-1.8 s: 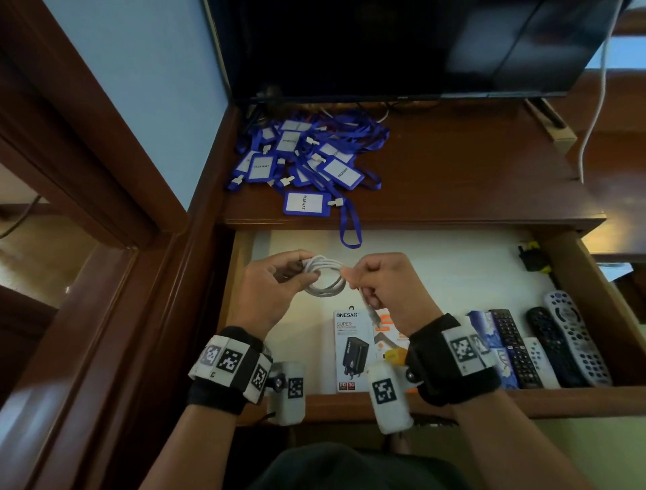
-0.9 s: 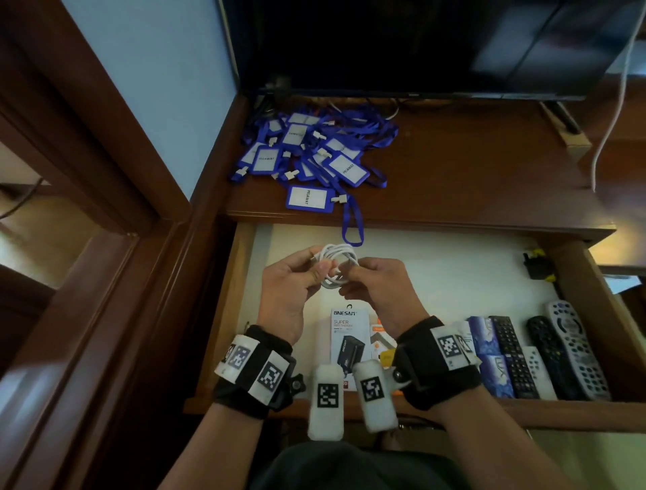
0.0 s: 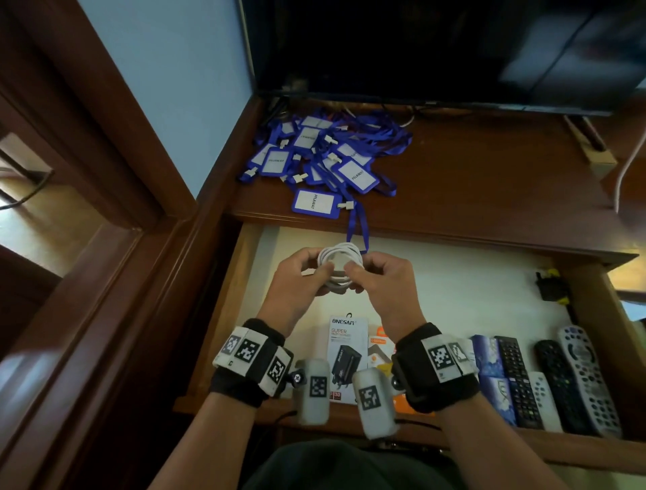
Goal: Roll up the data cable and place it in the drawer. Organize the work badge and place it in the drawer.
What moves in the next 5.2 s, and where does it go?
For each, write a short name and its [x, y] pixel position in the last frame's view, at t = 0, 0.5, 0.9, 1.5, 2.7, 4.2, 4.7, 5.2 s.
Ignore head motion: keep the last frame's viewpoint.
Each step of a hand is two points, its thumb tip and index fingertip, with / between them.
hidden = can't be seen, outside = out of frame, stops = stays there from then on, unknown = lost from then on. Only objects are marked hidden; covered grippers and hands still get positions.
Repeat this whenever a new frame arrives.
white coiled data cable: [340, 266] [341, 272] [367, 269] [416, 296] [266, 305] hidden hidden [253, 312]
blue work badge with lanyard: [316, 203] [316, 203] [316, 203] [316, 203] [313, 203] [328, 224] [353, 240] [435, 225]
left hand: [331, 261]/[334, 254] [330, 272]/[338, 264] [356, 268]/[365, 261] [402, 297]/[414, 290] [262, 298]/[264, 296] [262, 348]/[267, 303] [301, 314]/[289, 267] [382, 274]/[379, 269]
right hand: [348, 265]/[348, 273] [348, 278]/[345, 273] [378, 274]/[376, 277] [436, 305]/[427, 307] [316, 221]/[318, 198] [333, 227]/[330, 223] [362, 234]/[362, 251] [454, 214]/[441, 206]

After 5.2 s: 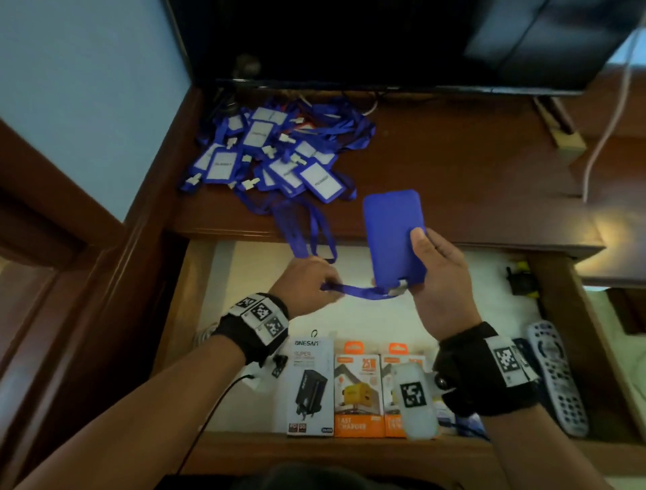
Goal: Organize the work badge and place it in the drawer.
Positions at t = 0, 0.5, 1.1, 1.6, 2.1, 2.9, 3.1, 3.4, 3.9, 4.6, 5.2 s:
blue work badge with lanyard: [396, 238] [589, 317] [545, 344] [479, 422] [367, 449] [305, 430] [329, 440] [335, 455] [326, 452] [319, 404] [308, 368]
left hand: [342, 295]/[339, 288] [297, 253]/[302, 249] [417, 283]/[426, 303] [421, 329]/[419, 329] [364, 345]/[375, 328] [293, 332]/[284, 325] [292, 339]/[273, 317] [309, 363]/[303, 316] [313, 388]/[314, 354] [301, 345]/[301, 348] [289, 327]/[290, 328]
right hand: [412, 234]/[396, 228] [586, 320]/[558, 308] [497, 331]/[491, 309] [454, 364]/[437, 348] [380, 347]/[381, 309] [346, 368]/[349, 375] [370, 364]/[370, 379] [374, 368]/[368, 376] [367, 355]/[362, 370] [357, 350]/[367, 369] [351, 327]/[369, 356]

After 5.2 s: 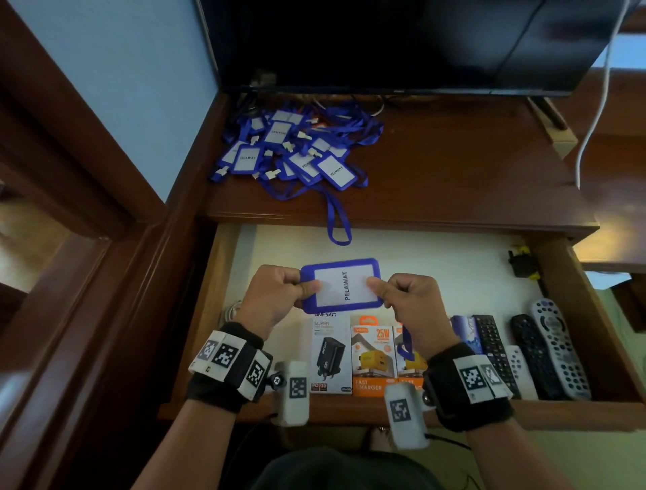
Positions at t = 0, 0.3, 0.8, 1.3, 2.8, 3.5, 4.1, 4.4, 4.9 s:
blue work badge with lanyard: [342, 285] [336, 262] [365, 299] [374, 300] [360, 319] [343, 260] [279, 324] [288, 344] [294, 372]
blue work badge with lanyard: [336, 172] [336, 172] [336, 172] [336, 172] [336, 172] [336, 172] [336, 172] [332, 167] [343, 186]
left hand: [316, 282]/[316, 284] [317, 263]/[316, 264] [349, 286]/[350, 288] [340, 283]/[354, 279] [335, 306]/[340, 303] [311, 263]/[320, 252] [273, 307]/[266, 309] [290, 324]/[283, 329] [296, 337]/[293, 340]
right hand: [370, 277]/[386, 304] [347, 289]/[348, 304] [363, 269]/[366, 277] [380, 286]/[375, 306] [346, 270]/[357, 290] [340, 274]/[338, 280] [342, 193]/[337, 194] [328, 186]/[333, 165] [338, 196]/[348, 185]

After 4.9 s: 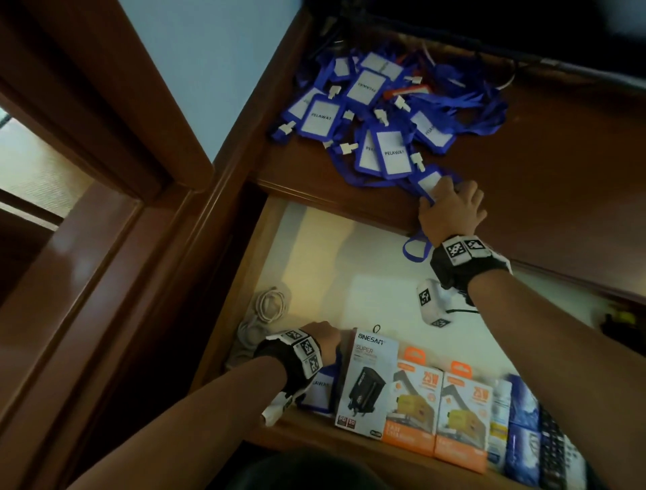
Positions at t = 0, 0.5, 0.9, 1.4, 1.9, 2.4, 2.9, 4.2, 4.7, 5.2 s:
blue work badge with lanyard: [319, 389] [320, 388] [321, 374] [320, 376] [324, 388] [331, 401] hidden outside stops
blue work badge with lanyard: [434, 186] [440, 201] [468, 213] [538, 209] [539, 359] [516, 365] [520, 390] [487, 380] [491, 433] [453, 355]
left hand: [330, 352]/[325, 351] [330, 351]/[335, 333] [344, 327]/[342, 314] [340, 310]/[338, 297] [338, 363]/[325, 337] [351, 374]/[323, 339] [496, 413]/[502, 367] [506, 354]/[527, 326] [513, 404]/[530, 367] [443, 327]/[455, 302]
right hand: [426, 201]/[443, 189] [440, 221]/[449, 208] [476, 224]/[477, 218] [538, 223]/[543, 211] [549, 371]/[550, 352] [520, 371]/[519, 364] [535, 390]/[536, 398] [503, 384]/[504, 384] [505, 396]/[503, 364] [468, 366]/[454, 376]

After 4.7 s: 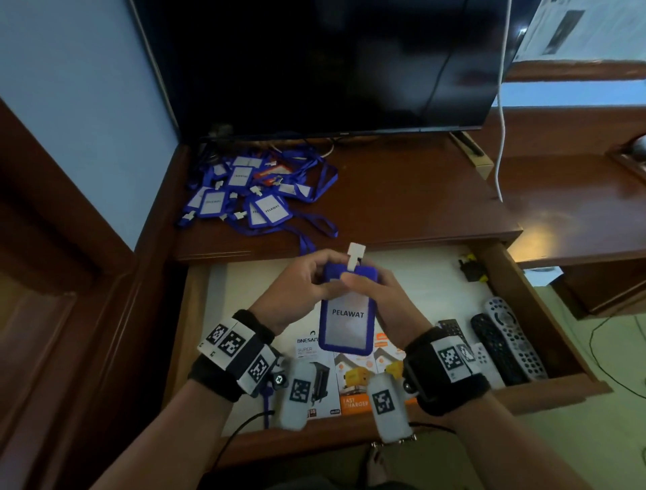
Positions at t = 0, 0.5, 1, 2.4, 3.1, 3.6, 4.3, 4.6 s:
blue work badge with lanyard: [348, 309] [320, 284] [326, 303] [333, 297] [338, 298] [339, 352] [340, 329] [317, 270]
left hand: [347, 284]/[350, 264] [307, 269]/[306, 252] [305, 292]/[295, 260] [317, 303]/[316, 298] [321, 313]/[323, 310] [321, 339]/[317, 338] [313, 318]/[324, 310] [295, 282]/[301, 270]
right hand: [336, 278]/[335, 268] [325, 282]/[325, 295] [325, 291]/[330, 303] [334, 290]/[343, 305] [336, 293]/[331, 311] [350, 287]/[350, 304] [342, 304]/[343, 317] [317, 295]/[319, 313]

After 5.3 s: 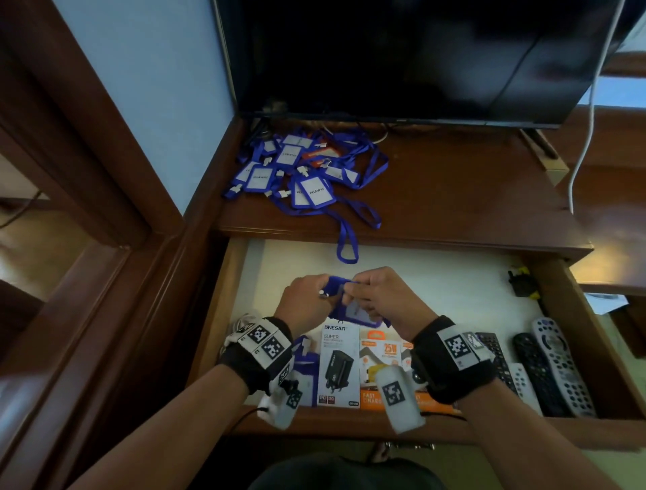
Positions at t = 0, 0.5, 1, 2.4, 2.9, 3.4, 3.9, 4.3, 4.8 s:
blue work badge with lanyard: [355, 305] [369, 325] [368, 252] [300, 385] stops
blue work badge with lanyard: [316, 191] [316, 191] [316, 191] [311, 186] [316, 211] [322, 218] [347, 212] [378, 250] [453, 274]
left hand: [339, 296]/[342, 293] [349, 312]/[360, 304] [360, 255]/[363, 242] [273, 352]/[267, 355] [279, 357]/[273, 351] [276, 354]/[270, 354] [272, 349]/[278, 344] [309, 291]/[310, 271] [394, 294]/[396, 292]
right hand: [346, 285]/[347, 304] [364, 278]/[370, 292] [375, 265]/[382, 263] [294, 208]/[304, 190] [308, 237]/[322, 216] [327, 240]/[328, 222] [353, 221]/[352, 214] [390, 251]/[392, 247] [469, 276]/[473, 269]

